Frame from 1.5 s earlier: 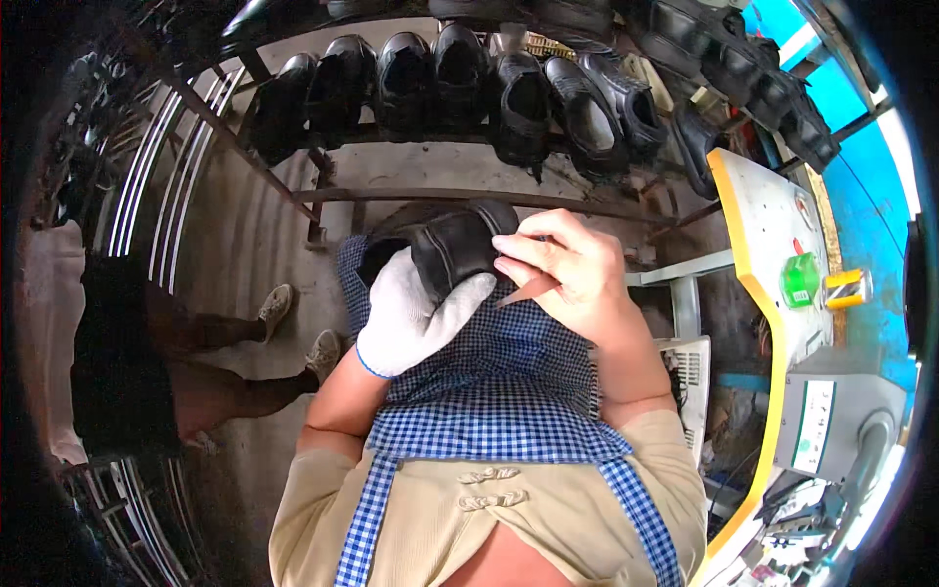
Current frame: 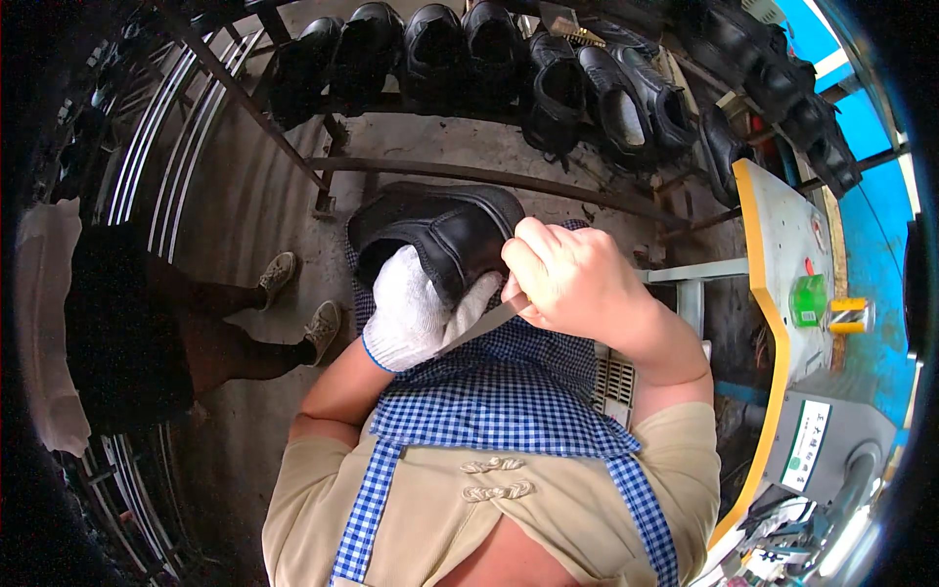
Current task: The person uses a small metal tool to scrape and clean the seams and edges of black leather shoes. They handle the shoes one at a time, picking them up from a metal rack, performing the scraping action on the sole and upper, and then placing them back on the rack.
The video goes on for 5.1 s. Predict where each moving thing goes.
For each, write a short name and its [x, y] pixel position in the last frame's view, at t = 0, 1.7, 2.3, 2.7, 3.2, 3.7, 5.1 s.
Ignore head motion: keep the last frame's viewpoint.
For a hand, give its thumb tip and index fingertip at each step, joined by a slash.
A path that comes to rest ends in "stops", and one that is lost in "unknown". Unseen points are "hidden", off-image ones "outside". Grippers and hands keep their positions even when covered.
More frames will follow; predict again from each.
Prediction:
small metal scraping tool: [487, 321] [487, 206] [455, 194] [448, 183] [514, 205] hidden [532, 224]
black leather shoe: [437, 238] [437, 199] [395, 197] [389, 194] [431, 205] [442, 210] [452, 215]
left hand: [492, 275]/[494, 237] [442, 227]/[442, 204] [447, 227]/[440, 197] [445, 222]/[436, 188] [462, 248]/[451, 207] [469, 250]/[469, 218] [402, 200]/[453, 191]
right hand: [513, 281]/[526, 266] [515, 251]/[503, 214] [479, 254]/[466, 207] [465, 243]/[458, 195] [495, 210]/[492, 176] [514, 188]/[517, 181] [485, 223]/[503, 172]

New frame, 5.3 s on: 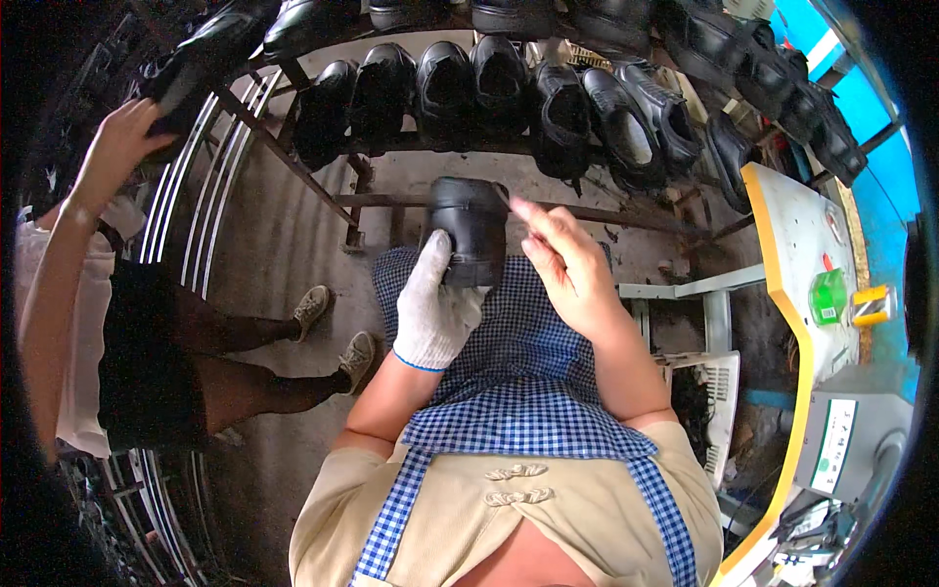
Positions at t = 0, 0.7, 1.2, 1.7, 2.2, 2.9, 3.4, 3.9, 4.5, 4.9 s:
small metal scraping tool: [506, 200] [478, 227] [475, 225] [468, 223] [516, 204] [499, 275] [581, 236] hidden hidden hidden
black leather shoe: [468, 230] [424, 228] [421, 232] [410, 239] [466, 238] [445, 241] [477, 243] [462, 230] [506, 266] [523, 256]
left hand: [426, 233]/[463, 220] [456, 282]/[443, 229] [450, 246]/[457, 235] [453, 250]/[454, 228] [480, 289]/[482, 241] [478, 276]/[485, 259] [474, 261]/[487, 230] [541, 344]/[518, 335] [453, 261]/[403, 190] [429, 231]/[420, 213]
right hand: [522, 244]/[518, 199] [507, 276]/[490, 237] [502, 280]/[487, 238] [491, 278]/[476, 235] [522, 238]/[519, 207] [524, 253]/[521, 240] [548, 250]/[552, 237] [547, 290]/[530, 265] [565, 290]/[532, 290] [587, 323]/[597, 274]

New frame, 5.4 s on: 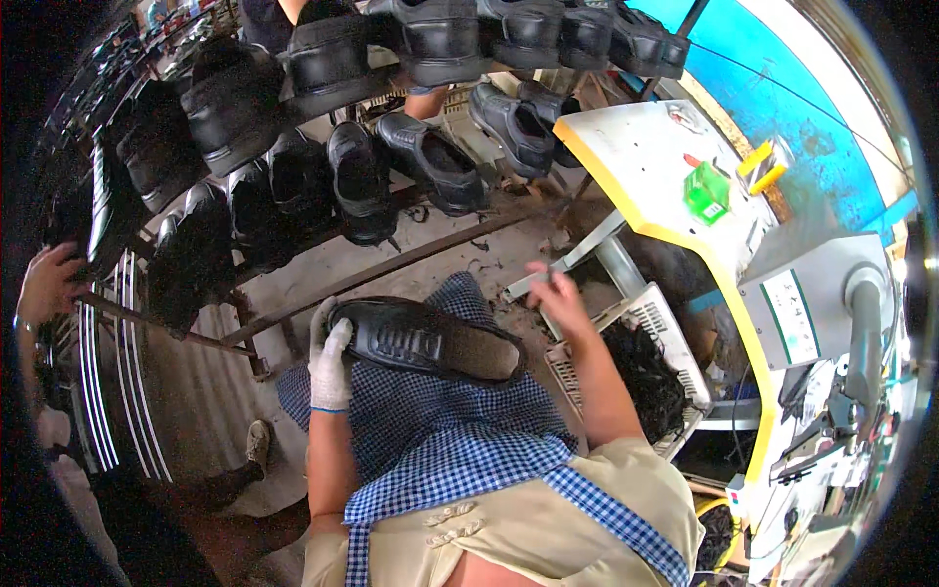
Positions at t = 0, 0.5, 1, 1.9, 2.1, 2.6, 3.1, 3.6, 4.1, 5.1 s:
black leather shoe: [425, 340] [436, 367] [457, 341] [609, 256] [615, 247] [607, 225] [597, 181] [586, 138] [574, 98] [574, 98]
black leather shoe: [549, 106] [549, 106] [549, 106] [549, 106] [549, 106] [549, 106] [549, 106] [549, 106] [545, 111] [585, 214]
left hand: [344, 324]/[334, 300] [365, 356]/[351, 332] [382, 331]/[366, 309] [417, 323]/[407, 304] [387, 358]/[384, 347] [383, 364]/[382, 354] [389, 363]/[385, 355] [389, 366]/[385, 359] stops
right hand: [531, 288]/[529, 268] [571, 158]/[585, 138] [544, 224]/[544, 216] [620, 308]/[599, 303] [630, 266]/[607, 270] [624, 225]/[599, 223] [610, 175]/[591, 172] [601, 168]/[590, 168] [567, 163]/[577, 161] [592, 257]/[593, 258]

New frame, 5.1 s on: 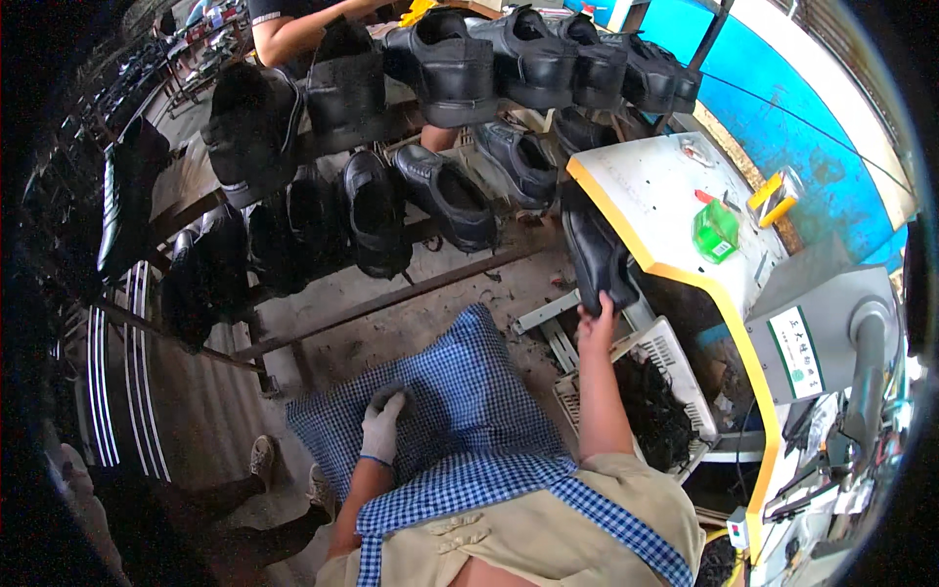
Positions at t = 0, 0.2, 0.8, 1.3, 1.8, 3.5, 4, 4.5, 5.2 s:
small metal scraping tool: hidden hidden hidden hidden [415, 423] [468, 372] [464, 309] [425, 368] [389, 413]
black leather shoe: [596, 249] [570, 304] [353, 408] [344, 409] [326, 466] [328, 408] [387, 364] [342, 409] [308, 416]
left hand: [397, 396]/[398, 389] [397, 392]/[400, 380] [357, 392]/[316, 359] [348, 398]/[302, 360] [387, 427]/[355, 374] [292, 380]/[276, 344] [322, 364]/[341, 353] [338, 381]/[357, 359] [374, 389]/[366, 366]
right hand: [603, 291]/[603, 292] [593, 349]/[579, 352] [477, 398]/[476, 347] [481, 374]/[479, 341] [404, 399]/[383, 392] [451, 390]/[450, 377] [425, 405]/[430, 302] [399, 411]/[381, 328] [408, 369]/[391, 366]

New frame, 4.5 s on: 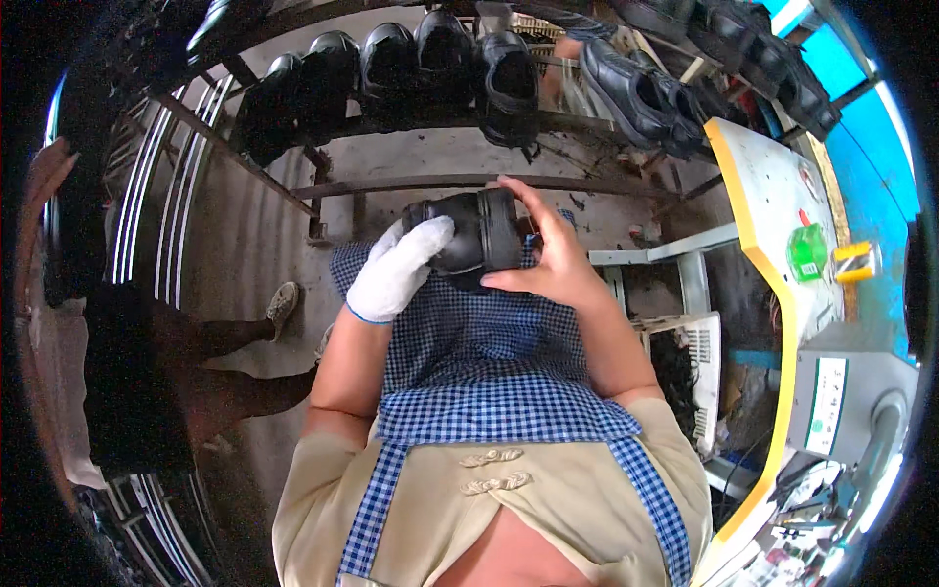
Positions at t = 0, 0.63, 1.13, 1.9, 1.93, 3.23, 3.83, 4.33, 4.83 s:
small metal scraping tool: [534, 241] [479, 276] [540, 230] [499, 184] [489, 187] [540, 219] hidden hidden hidden
black leather shoe: [465, 235] [434, 227] [440, 225] [452, 208] [445, 204] [446, 222] [448, 216] [661, 249] [690, 218]
left hand: [435, 222]/[459, 209] [473, 243]/[474, 216] [466, 242]/[469, 216] [410, 204]/[449, 188] [412, 205]/[446, 187] [408, 218]/[443, 196] [341, 197]/[395, 167] [421, 241]/[439, 229] [394, 239]/[410, 229]
right hand: [486, 279]/[503, 183] [515, 236]/[506, 223] [500, 219]/[504, 204] [501, 223]/[500, 168] [502, 227]/[498, 175] [503, 244]/[514, 195] [498, 308]/[522, 255] [648, 295]/[644, 291] [694, 242]/[689, 242]

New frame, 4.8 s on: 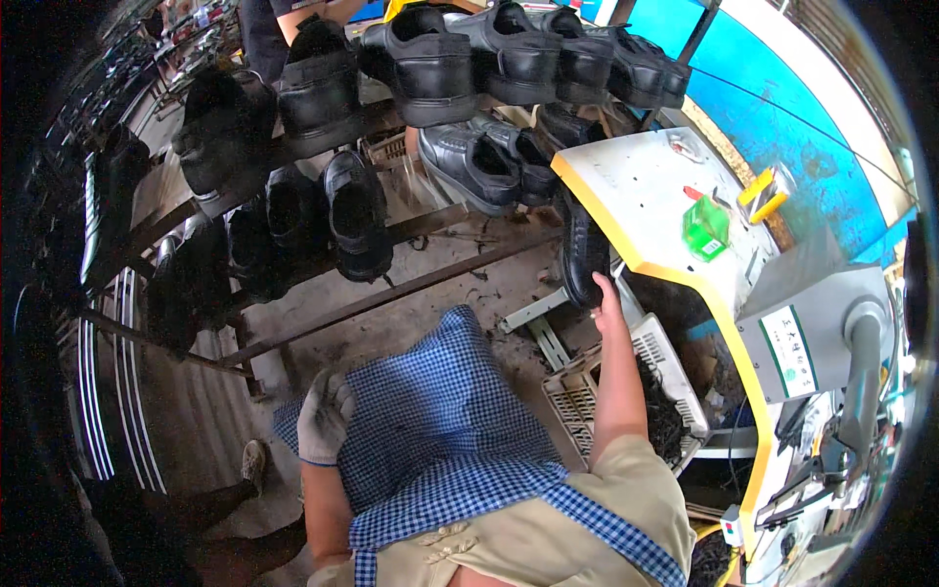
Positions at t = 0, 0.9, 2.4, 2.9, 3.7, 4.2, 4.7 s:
small metal scraping tool: hidden hidden [569, 242] [531, 278] [418, 379] [390, 407] [370, 411]
black leather shoe: [584, 249] [568, 201] hidden hidden hidden hidden hidden
black leather shoe: [524, 157] [524, 157] [546, 252] [373, 435] [359, 394] [335, 392] [316, 380]
left hand: [312, 390]/[324, 374] [323, 388]/[336, 372] [337, 384]/[349, 365] [432, 429]/[412, 392] [355, 400]/[364, 370] [353, 396]/[356, 369] [357, 379]/[352, 370]
right hand: [596, 270]/[592, 272] [596, 211]/[585, 215] [568, 251]/[580, 250] [419, 397]/[422, 379] [388, 397]/[366, 370] [379, 380]/[374, 370] [393, 372]/[369, 360]

